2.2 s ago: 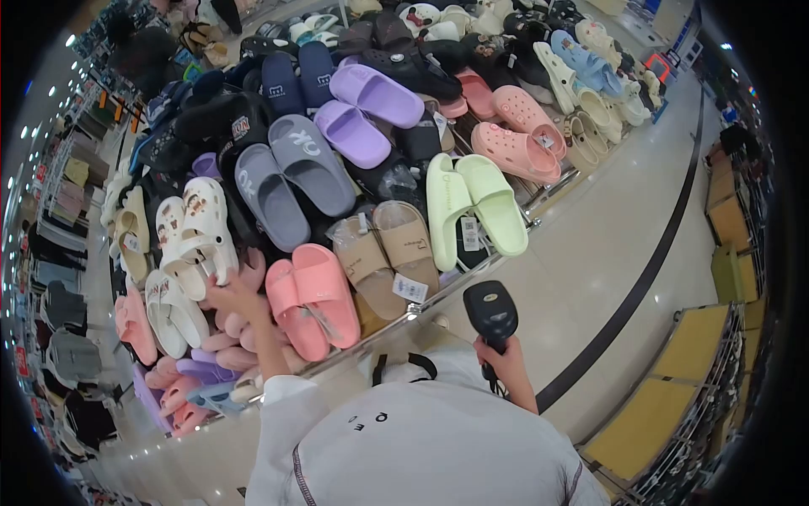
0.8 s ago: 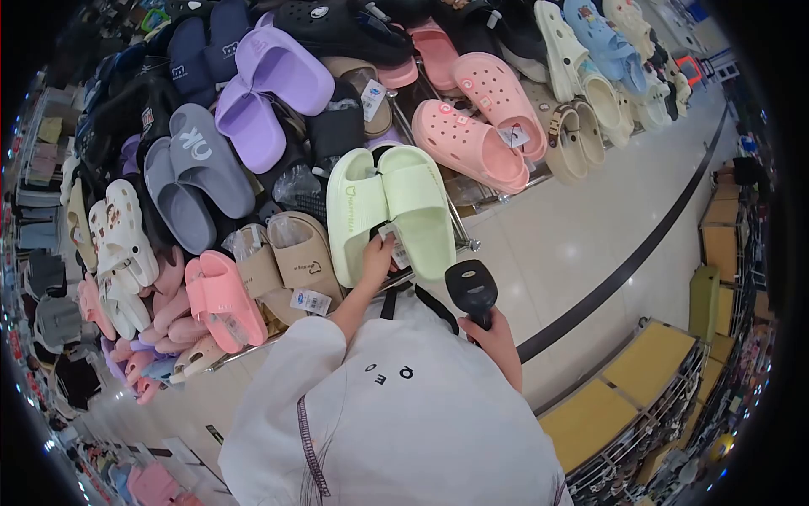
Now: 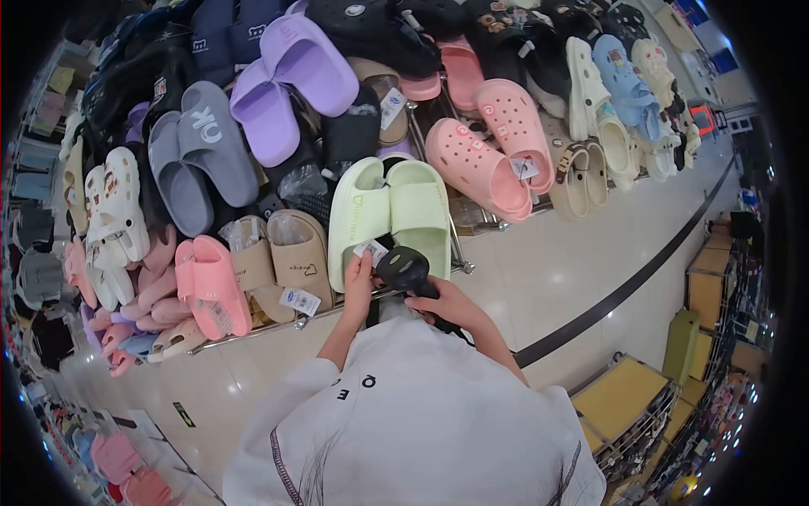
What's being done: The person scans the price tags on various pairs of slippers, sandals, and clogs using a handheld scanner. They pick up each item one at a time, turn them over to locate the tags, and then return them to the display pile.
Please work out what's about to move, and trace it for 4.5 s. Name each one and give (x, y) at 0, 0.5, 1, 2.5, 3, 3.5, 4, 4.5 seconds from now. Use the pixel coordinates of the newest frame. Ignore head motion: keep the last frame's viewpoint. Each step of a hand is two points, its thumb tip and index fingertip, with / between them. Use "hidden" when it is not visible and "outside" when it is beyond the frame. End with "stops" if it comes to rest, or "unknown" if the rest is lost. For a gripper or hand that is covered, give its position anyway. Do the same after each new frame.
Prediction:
black handheld barcode scanner: (407, 272) (438, 267) (540, 232) (561, 193) (578, 211) (590, 210) (616, 193) (626, 211)
pair of light green slides: (389, 218) (394, 217) (429, 214) stops
pair of pink clogs: (493, 151) (493, 151) (493, 151) (520, 143) (498, 147) (494, 147) (507, 160) (509, 142)
left hand: (367, 252)/(379, 252) (374, 254)/(369, 261) (498, 209)/(489, 201) (524, 170)/(515, 169) (514, 160)/(507, 165) (491, 161)/(488, 169) (497, 200)/(499, 183) (500, 153)/(496, 159)
right hand: (408, 305)/(410, 295) (437, 301)/(439, 291) (539, 264)/(541, 261) (584, 218)/(566, 196) (590, 240)/(580, 223) (592, 237)/(587, 226) (620, 229)/(612, 215) (626, 243)/(624, 234)

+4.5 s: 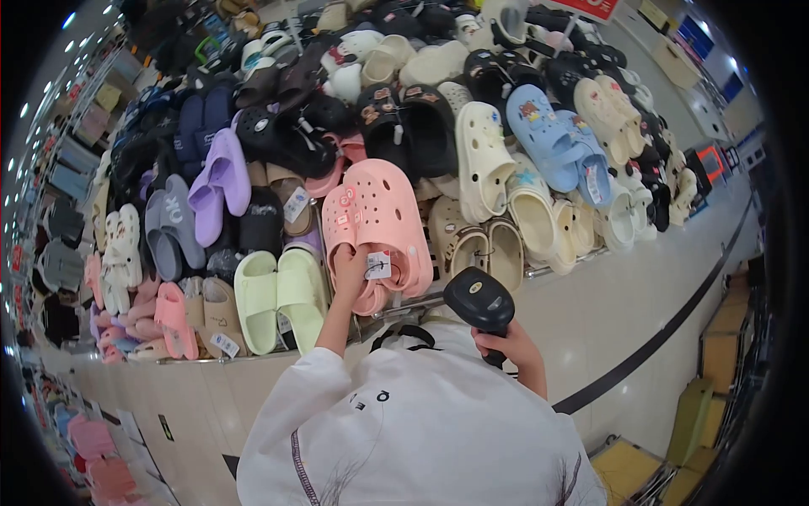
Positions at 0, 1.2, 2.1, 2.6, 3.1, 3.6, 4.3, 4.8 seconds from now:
black handheld barcode scanner: (482, 305) (549, 291) (626, 244) (637, 219) (629, 209) (635, 225) (639, 240) (633, 231)
pair of pink clogs: (375, 234) (405, 241) stops
pair of light blue clogs with bear charms: (557, 144) (557, 144) (562, 148) (571, 147) (563, 146) (559, 147) (564, 145) (563, 188)
left hand: (363, 245)/(363, 251) (433, 211)/(430, 213) (582, 178)/(582, 179) (590, 186)/(601, 185) (585, 188)/(598, 189) (576, 180)/(557, 175) (570, 149)/(558, 132) (569, 183)/(559, 165)
right hand: (473, 342)/(477, 332) (536, 315)/(540, 315) (624, 265)/(623, 266) (638, 228)/(627, 230) (633, 219)/(619, 223) (637, 234)/(626, 236) (639, 249)/(630, 250) (633, 242)/(624, 243)

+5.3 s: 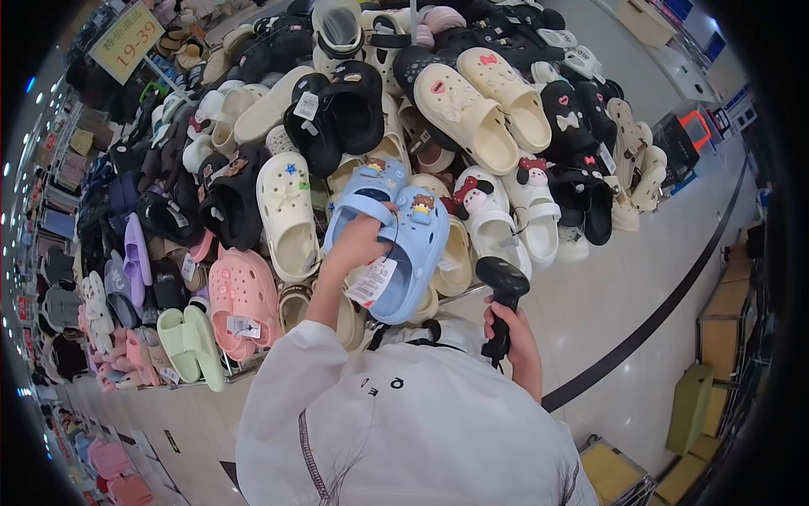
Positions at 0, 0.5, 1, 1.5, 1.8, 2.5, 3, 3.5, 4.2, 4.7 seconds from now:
black handheld barcode scanner: (503, 290) (501, 291) (504, 277) (511, 283) (531, 300) (530, 286) (620, 276) (634, 264) (652, 215) (636, 166)
pair of light blue clogs with bear charms: (388, 234) (387, 228) (321, 196) (378, 193) (407, 198) (407, 188) stops
left hand: (388, 243)/(396, 207) (384, 221)/(393, 198) (344, 195)/(341, 184) (356, 195)/(341, 192) (416, 197)/(408, 181) (411, 196)/(405, 170) (409, 219)/(383, 206) (548, 213)/(539, 198) (614, 180)/(614, 167) (611, 162)/(607, 159)
right hand: (495, 306)/(487, 303) (492, 309)/(484, 304) (497, 297)/(487, 290) (503, 302)/(494, 295) (520, 316)/(513, 309) (520, 302)/(513, 300) (616, 290)/(607, 288) (633, 275)/(625, 276) (651, 226)/(643, 225) (640, 182)/(637, 183)

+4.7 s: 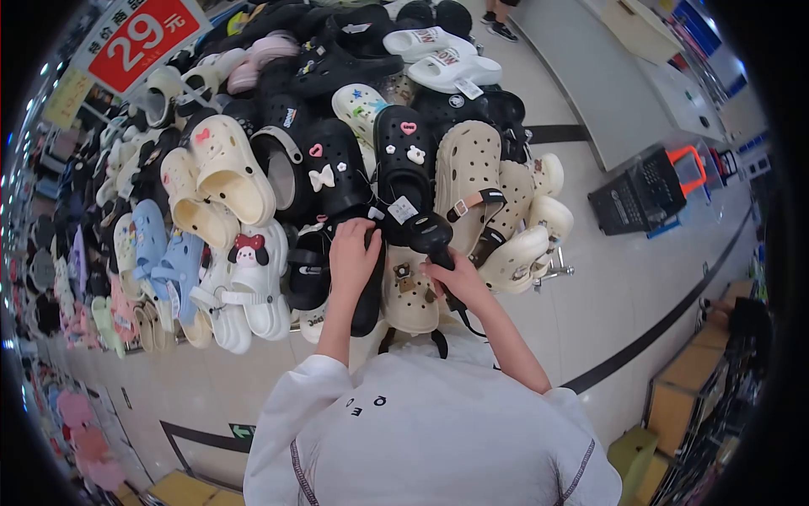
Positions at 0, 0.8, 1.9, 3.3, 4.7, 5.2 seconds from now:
black handheld barcode scanner: (432, 240) (493, 272) (474, 281) (497, 284) (643, 244) (633, 188)
pair of black clogs with bow and heart charms: (372, 167) (373, 155) (282, 183) (336, 156) (333, 149) (333, 149)
left hand: (377, 235)/(372, 230) (400, 191)/(357, 193) (278, 178)/(272, 172) (358, 220)/(329, 200) (519, 206)/(506, 188) (516, 173)/(509, 171)
right hand: (423, 270)/(429, 267) (485, 298)/(486, 290) (463, 308)/(465, 298) (483, 308)/(487, 305) (641, 262)/(639, 261) (637, 208)/(631, 203)

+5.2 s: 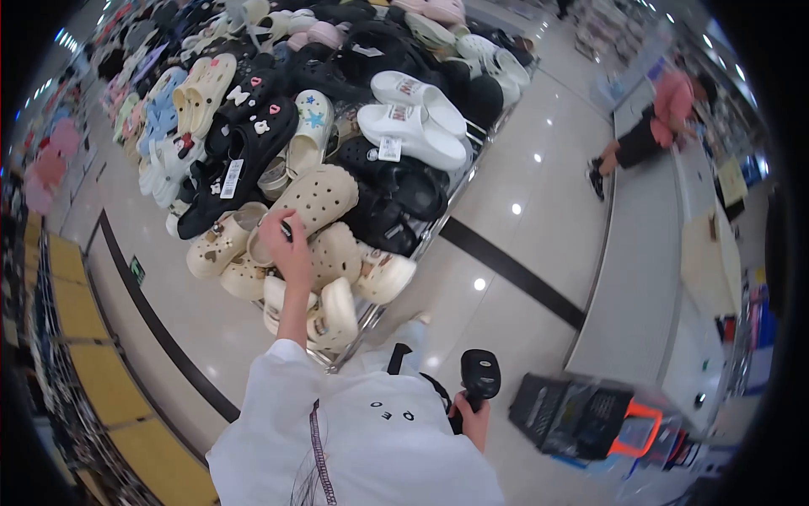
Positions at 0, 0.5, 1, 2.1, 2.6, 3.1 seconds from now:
black handheld barcode scanner: (479, 379) (543, 273) (505, 177) (506, 117) (512, 94) (501, 89)
pair of white slides with red lettering: (415, 121) (412, 121) (416, 120) (445, 134) (453, 122) (430, 104)
left hand: (295, 220)/(291, 214) (386, 150)/(369, 144) (428, 174)/(420, 177) (468, 132)/(454, 149) (444, 125)/(438, 132) (414, 102)/(401, 107)
right hand: (456, 400)/(461, 391) (529, 293)/(528, 285) (512, 197)/(511, 197) (518, 130)/(510, 133) (520, 106)/(513, 110) (516, 101)/(508, 104)

